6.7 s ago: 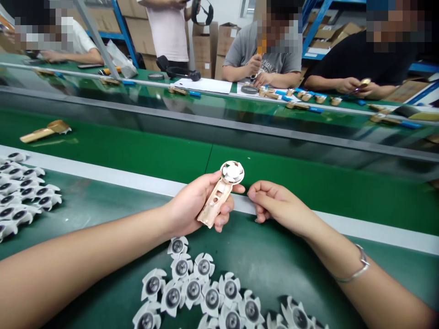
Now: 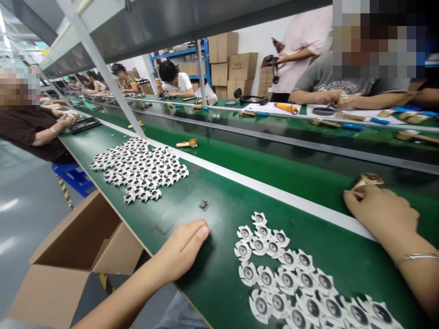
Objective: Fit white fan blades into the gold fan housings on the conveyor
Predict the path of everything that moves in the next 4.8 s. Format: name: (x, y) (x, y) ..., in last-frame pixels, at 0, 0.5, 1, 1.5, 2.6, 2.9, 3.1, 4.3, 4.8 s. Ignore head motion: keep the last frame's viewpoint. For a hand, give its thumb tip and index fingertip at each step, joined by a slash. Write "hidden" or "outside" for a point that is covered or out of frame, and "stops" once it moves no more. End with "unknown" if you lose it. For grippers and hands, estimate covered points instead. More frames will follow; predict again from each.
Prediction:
gold fan housing: hidden (352, 170) (260, 153) (260, 155) (302, 187) (304, 191) (280, 169) (210, 122) (210, 122)
gold fan housing: hidden hidden outside outside outside outside outside (267, 163) (270, 162)
white fan blade: (280, 239) (280, 239) (280, 239) (281, 239) (313, 199) (312, 206) (281, 176) hidden hidden
white fan blade: (263, 231) (263, 231) (263, 231) (263, 231) (263, 231) (263, 231) (263, 231) (263, 231) (269, 224)
left hand: (206, 228)/(202, 246) (233, 191)/(230, 189) (277, 167)/(276, 163) (272, 163)/(272, 161) (287, 198)/(287, 195) (283, 199)/(288, 195) (267, 174)/(266, 172) (278, 158)/(277, 166) (279, 165)/(276, 176)

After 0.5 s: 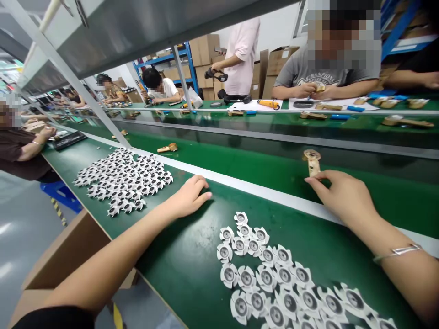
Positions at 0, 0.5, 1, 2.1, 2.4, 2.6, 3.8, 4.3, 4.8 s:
gold fan housing: (313, 164) (230, 156) (230, 157) (271, 185) (272, 189) (255, 168) (176, 131) stops
gold fan housing: hidden (408, 180) (408, 180) (408, 180) (408, 180) (408, 180) (241, 163) (244, 162) (266, 179)
white fan blade: (260, 236) (260, 236) (262, 237) (283, 195) (286, 202) (261, 174) hidden hidden hidden
white fan blade: (244, 230) (244, 230) (244, 230) (244, 230) (244, 230) (244, 230) (244, 230) (249, 224) (278, 190)
left hand: (212, 195)/(211, 192) (248, 168)/(247, 163) (241, 165)/(241, 163) (261, 197)/(261, 194) (258, 198)/(263, 193) (245, 174)/(245, 172) (250, 158)/(252, 166) (253, 164)/(253, 176) (268, 190)/(266, 193)
right hand: (309, 180)/(314, 182) (271, 205)/(260, 190) (269, 223)/(267, 229) (292, 183)/(300, 177) (287, 182)/(290, 178) (299, 179)/(298, 180) (261, 213)/(256, 209) (263, 224)/(256, 224) (286, 186)/(287, 186)

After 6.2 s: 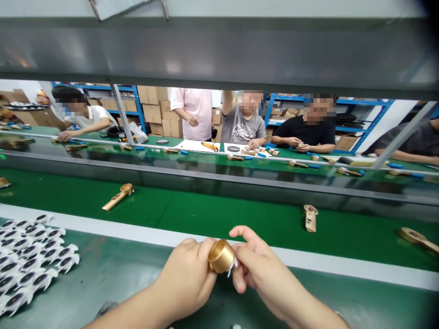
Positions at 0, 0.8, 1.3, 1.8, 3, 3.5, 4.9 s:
gold fan housing: (220, 257) (171, 206) (141, 211) stops
gold fan housing: (311, 218) (295, 214) (201, 238) (174, 223) (200, 227) (215, 240) (183, 213)
white fan blade: (187, 302) (187, 302) (187, 302) (186, 302) (208, 278) (224, 250) (187, 215)
left hand: (209, 266)/(216, 258) (173, 209)/(168, 199) (212, 231)/(223, 242) (190, 214)/(193, 219) (206, 227)/(206, 234) (214, 249)/(210, 255) (180, 217)/(175, 220)
right hand: (231, 242)/(232, 237) (288, 228)/(280, 225) (223, 264)/(211, 270) (197, 304)/(191, 305) (221, 275)/(216, 280) (232, 247)/(233, 240) (292, 225)/(290, 214)

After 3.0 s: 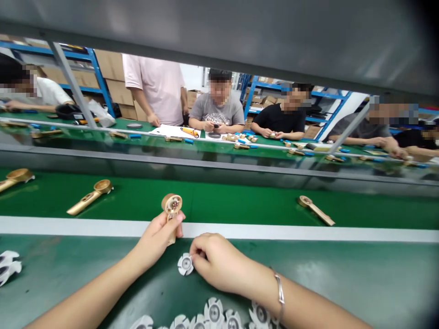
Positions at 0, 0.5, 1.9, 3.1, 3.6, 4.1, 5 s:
gold fan housing: (171, 215) (187, 227) (156, 202) (106, 209) stops
gold fan housing: (316, 209) (316, 209) hidden (163, 225) (178, 224) (185, 232) (192, 244)
white fan blade: (185, 264) (200, 235) (164, 204) hidden hidden hidden hidden
white fan blade: (214, 312) (214, 312) (214, 312) (214, 312) (204, 279) (201, 240) (204, 249)
left hand: (183, 215)/(184, 222) (192, 236)/(187, 242) (155, 207)/(150, 211) (181, 217)/(180, 215) (190, 231)/(187, 227) (193, 241)/(193, 240) (186, 252)/(195, 239)
right hand: (199, 258)/(193, 264) (209, 232)/(210, 224) (266, 205)/(265, 196) (232, 279)/(219, 285) (219, 271)/(219, 280) (208, 242)/(207, 235) (208, 242)/(207, 227)

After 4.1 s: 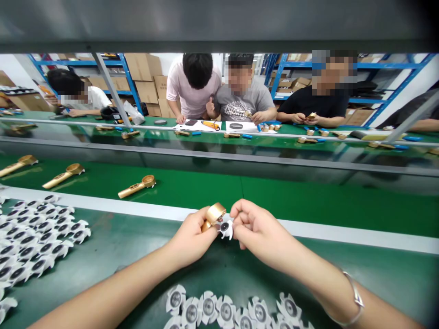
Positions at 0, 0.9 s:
gold fan housing: (213, 217) (219, 228)
left hand: (219, 227)/(218, 226) (212, 236)/(220, 225)

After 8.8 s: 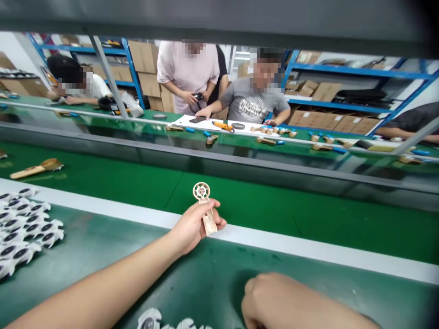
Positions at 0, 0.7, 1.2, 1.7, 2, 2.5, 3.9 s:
gold fan housing: (205, 206) (212, 211) (230, 223) (232, 227) (230, 229) (232, 231) (185, 185)
white fan blade: hidden (241, 261) (246, 235) (249, 239) (249, 240) (250, 243) hidden
left hand: (213, 200)/(217, 203) (224, 213)/(225, 215) (232, 233)/(227, 239) (225, 237)/(230, 237) (222, 238)/(230, 234) (217, 234)/(230, 226) (187, 191)/(184, 190)
right hand: (257, 325)/outside (256, 265)/(251, 260) (262, 237)/(258, 225) (265, 239)/(260, 224) (262, 237)/(260, 222) (259, 235)/(258, 221) (238, 232)/(235, 229)

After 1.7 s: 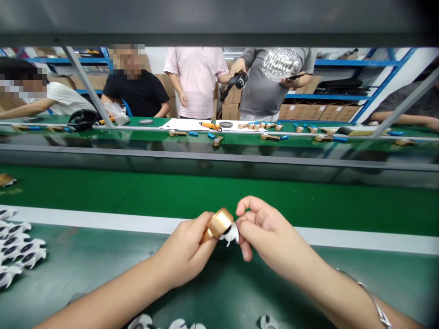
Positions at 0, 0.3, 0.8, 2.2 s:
gold fan housing: (217, 225) (216, 227) (218, 229) (174, 189)
left hand: (211, 235)/(215, 234) (208, 237)/(215, 232) (203, 233)/(215, 224) (175, 195)/(173, 195)
right hand: (245, 232)/(241, 218) (242, 230)/(241, 216) (238, 228)/(239, 215) (226, 229)/(223, 227)

